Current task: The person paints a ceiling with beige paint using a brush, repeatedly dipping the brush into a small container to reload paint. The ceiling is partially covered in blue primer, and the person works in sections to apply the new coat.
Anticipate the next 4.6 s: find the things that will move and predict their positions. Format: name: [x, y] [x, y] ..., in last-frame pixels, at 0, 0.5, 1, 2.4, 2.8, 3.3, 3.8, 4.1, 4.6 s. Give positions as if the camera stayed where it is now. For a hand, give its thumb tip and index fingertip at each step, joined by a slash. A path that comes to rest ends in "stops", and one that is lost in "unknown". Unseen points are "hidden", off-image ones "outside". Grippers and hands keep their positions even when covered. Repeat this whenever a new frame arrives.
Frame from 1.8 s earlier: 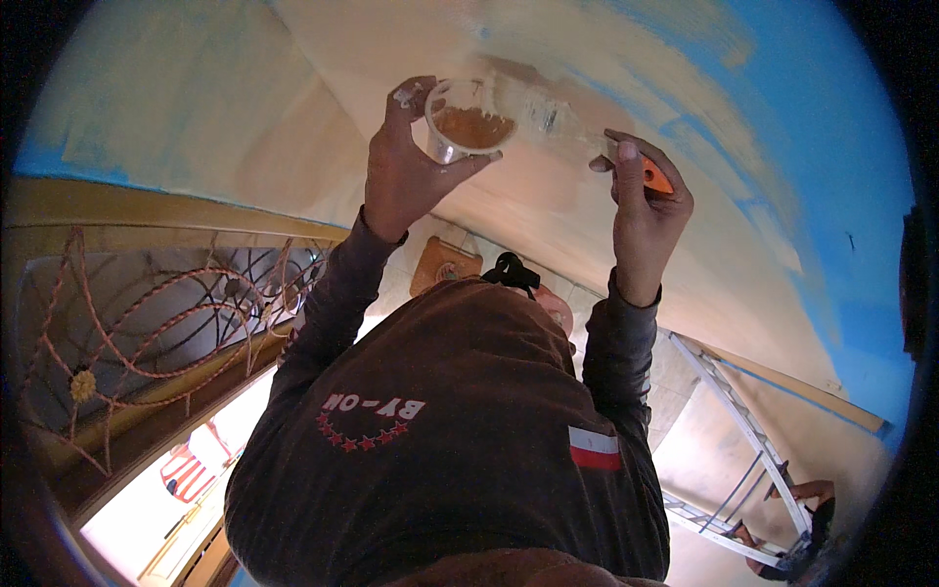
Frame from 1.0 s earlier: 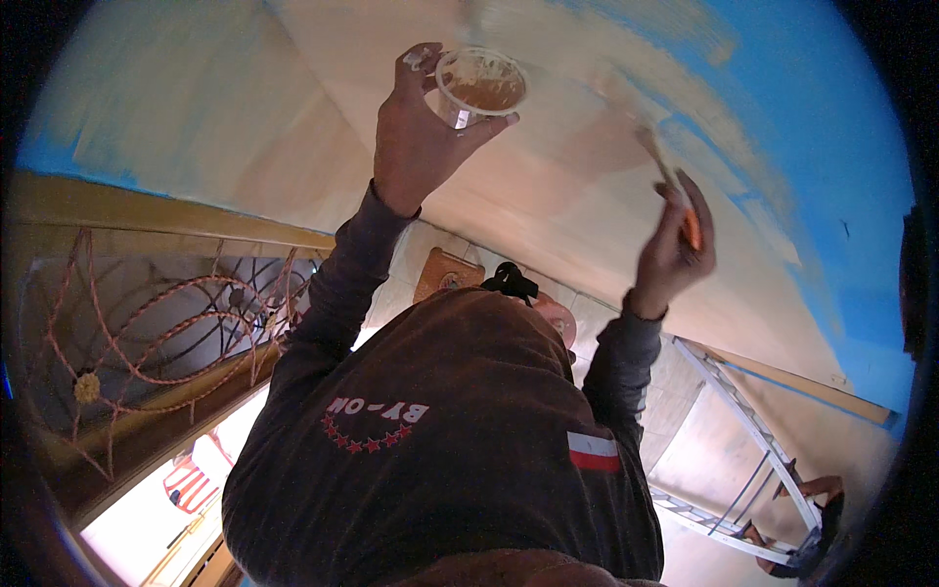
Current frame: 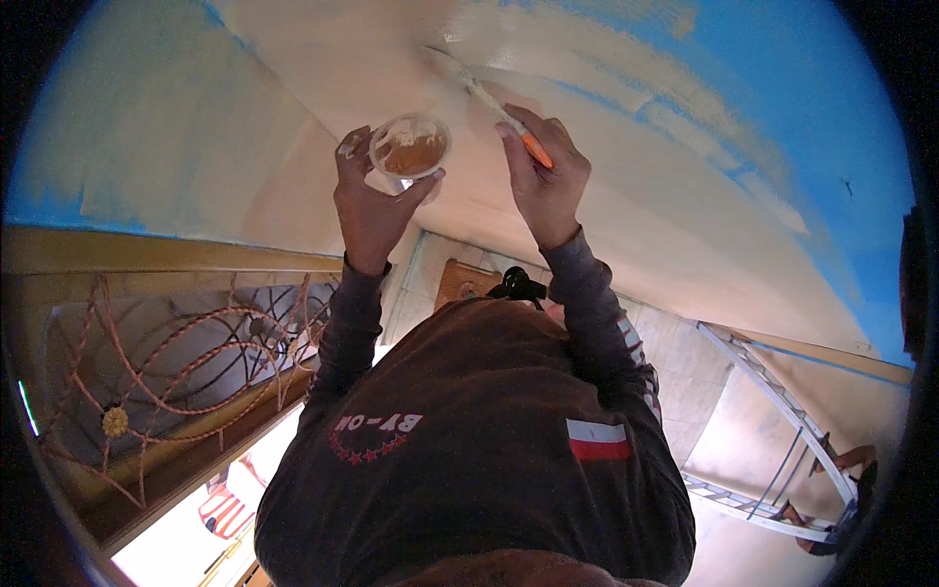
small clear plastic paint cup: [409, 153] [392, 162] [395, 176] [386, 183] [385, 183] [386, 179] [391, 181] [393, 181] [400, 181]
paintbrush with orange-tipped handle: [489, 100] [714, 228] [579, 179] [610, 200] [637, 176] [748, 280] [601, 202] [637, 163] [773, 277]
left hand: [436, 175]/[366, 132] [415, 188]/[353, 141] [417, 201]/[356, 154] [407, 210]/[346, 158] [405, 212]/[346, 161] [404, 208]/[349, 155] [409, 212]/[354, 157] [411, 213]/[352, 154] [416, 214]/[359, 150]
right hand: [501, 133]/[511, 112] [724, 266]/[728, 252] [592, 215]/[602, 196] [618, 223]/[620, 205] [649, 200]/[653, 186] [747, 315]/[751, 303] [616, 230]/[622, 217] [649, 195]/[657, 184] [776, 300]/[781, 294]

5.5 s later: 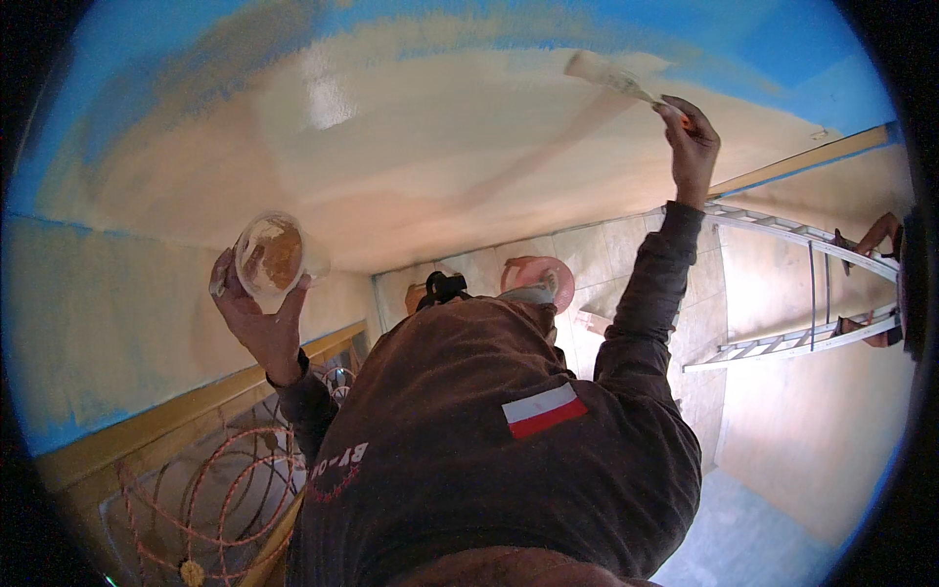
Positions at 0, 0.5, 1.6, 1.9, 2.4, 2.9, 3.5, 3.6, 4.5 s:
small clear plastic paint cup: [273, 257] [274, 258] [270, 262] [269, 263] [275, 264] [334, 226] [374, 227] [372, 232] [365, 244]
paintbrush with orange-tipped handle: [634, 91] [710, 137] [626, 104] [703, 129] [482, 111] [718, 123] [394, 101] [396, 80] [731, 120]
left hand: [302, 275]/[227, 253] [306, 277]/[230, 254] [302, 280]/[228, 256] [299, 285]/[226, 260] [306, 283]/[230, 258] [367, 253]/[280, 218] [413, 253]/[321, 219] [412, 255]/[317, 223] [395, 270]/[316, 227]
right hand: [661, 107]/[662, 98] [726, 165]/[727, 154] [656, 123]/[661, 113] [720, 150]/[726, 144] [521, 124]/[526, 112] [737, 144]/[741, 137] [427, 115]/[424, 94] [426, 97]/[427, 80] [748, 144]/[752, 139]

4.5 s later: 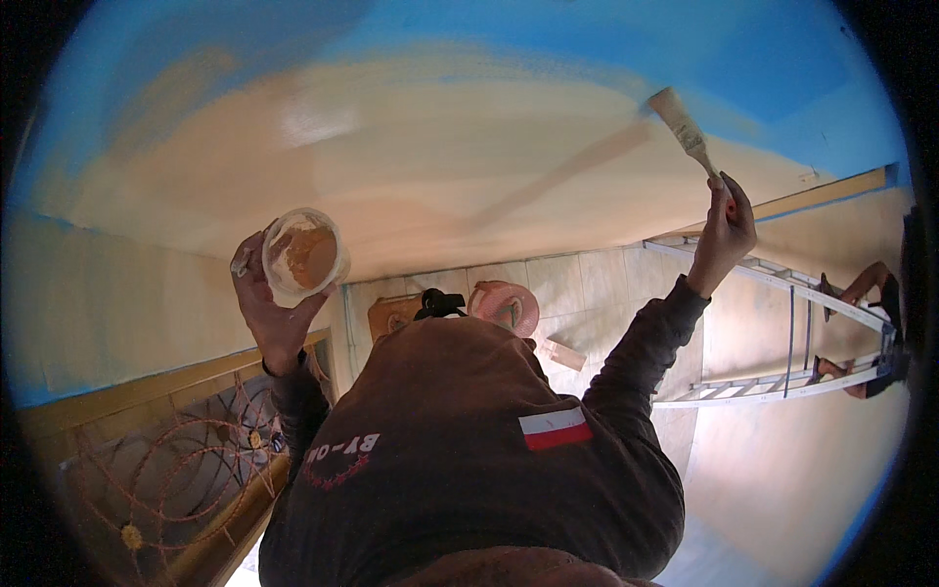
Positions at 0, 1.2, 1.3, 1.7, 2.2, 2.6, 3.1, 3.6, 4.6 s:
small clear plastic paint cup: [304, 254] [292, 268] [291, 269] [291, 268] [294, 271] [305, 273] [289, 270] [297, 253] [240, 277]
paintbrush with orange-tipped handle: [700, 154] [554, 174] [458, 180] [556, 138] [707, 185] [458, 176] [291, 119] [299, 178] [278, 215]
left hand: [331, 282]/[260, 234] [314, 298]/[254, 245] [314, 300]/[253, 245] [317, 300]/[252, 246] [318, 303]/[263, 245] [334, 305]/[272, 246] [320, 297]/[254, 249] [330, 275]/[259, 241] [300, 298]/[181, 260]
right hand: [717, 180]/[723, 175] [590, 201]/[594, 188] [492, 196]/[497, 179] [587, 159]/[591, 145] [716, 209]/[721, 202] [490, 192]/[496, 176] [326, 127]/[332, 108] [327, 167]/[334, 149] [321, 185]/[342, 144]

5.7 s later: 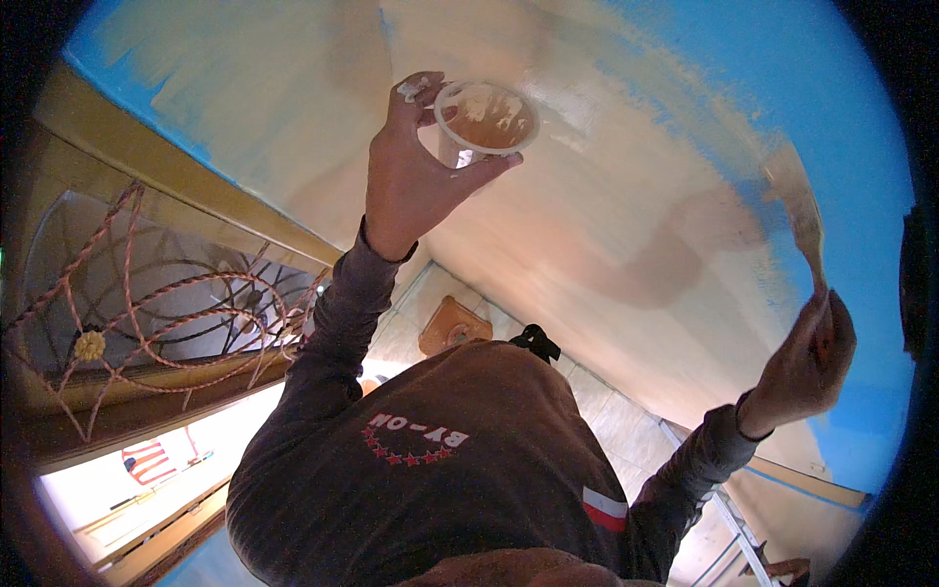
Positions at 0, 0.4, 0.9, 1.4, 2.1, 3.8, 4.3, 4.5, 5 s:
small clear plastic paint cup: [483, 123] [471, 136] [392, 168] [372, 168] [359, 179] [373, 228] [385, 196] [387, 194] [387, 214]
paintbrush with orange-tipped handle: [810, 245] [791, 231] outside outside outside hidden [723, 164] [675, 151] [714, 185]
left hand: [511, 160]/[434, 76] [498, 173]/[425, 95] [426, 203]/[346, 134] [403, 201]/[330, 137] [389, 212]/[328, 153] [402, 252]/[334, 209] [411, 222]/[347, 176] [412, 222]/[348, 174] [414, 240]/[354, 193]
right hand: [817, 295]/[830, 295] [801, 299]/[815, 285] outside outside [459, 46]/[380, 6] [447, 25]/[441, 5] [778, 238]/[744, 176] [729, 226]/[690, 165] [474, 75]/[461, 48]

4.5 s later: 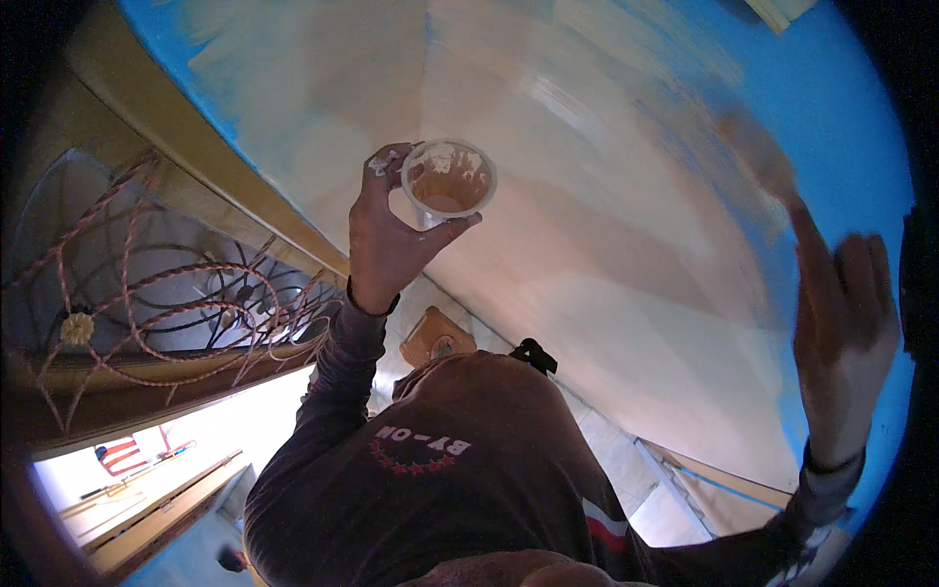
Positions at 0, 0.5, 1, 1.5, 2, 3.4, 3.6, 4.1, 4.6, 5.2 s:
small clear plastic paint cup: [448, 181] [440, 205] [497, 197] [516, 213] [493, 217] [512, 225] [510, 222] [532, 217] [518, 219] [548, 201]
paintbrush with orange-tipped handle: [785, 191] [790, 225] [792, 247] [667, 116] [643, 86] hidden [732, 93] [784, 191] [725, 111] [818, 320]
left hand: [471, 217]/[405, 149] [466, 239]/[404, 174] [514, 232]/[464, 165] [531, 246]/[482, 177] [513, 249]/[456, 186] [516, 254]/[453, 201] [533, 252]/[472, 194] [540, 247]/[487, 186] [539, 248]/[485, 190] [562, 233]/[523, 168]
right hand: [815, 264]/[803, 207] [601, 67]/[592, 35] [814, 306]/[803, 261] [710, 176]/[692, 130] [679, 139]/[664, 107] [647, 28]/[648, 13] [769, 139]/[750, 96] [803, 237]/[791, 194] [767, 165]/[742, 119] [827, 375]/[831, 342]

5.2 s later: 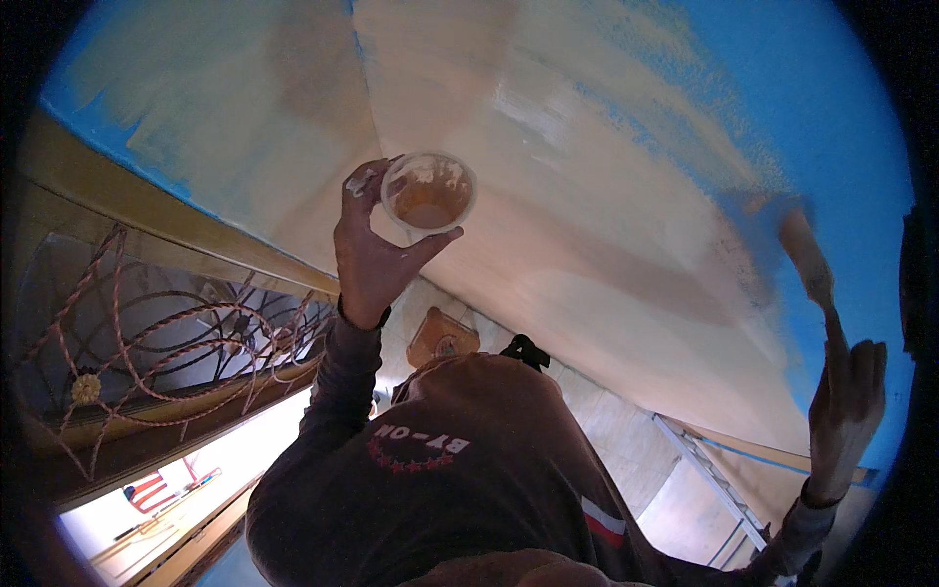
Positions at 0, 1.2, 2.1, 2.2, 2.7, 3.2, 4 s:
small clear plastic paint cup: [427, 195] [457, 195] [429, 216] [442, 210] [445, 207] [425, 199] [421, 196]
paintbrush with orange-tipped handle: [822, 291] [823, 295] [657, 72] [711, 105] [804, 328] [825, 380] [710, 168]
left hand: [455, 229]/[387, 164] [477, 233]/[415, 159] [456, 251]/[387, 182] [464, 248]/[398, 176] [465, 243]/[411, 168] [436, 233]/[393, 163] [428, 228]/[385, 163]
right hand: [838, 362]/[841, 320] [828, 365]/[832, 324] [660, 92]/[674, 75] [714, 143]/[731, 123] [796, 366]/[806, 360] [811, 400]/[818, 398] [652, 203]/[706, 194]

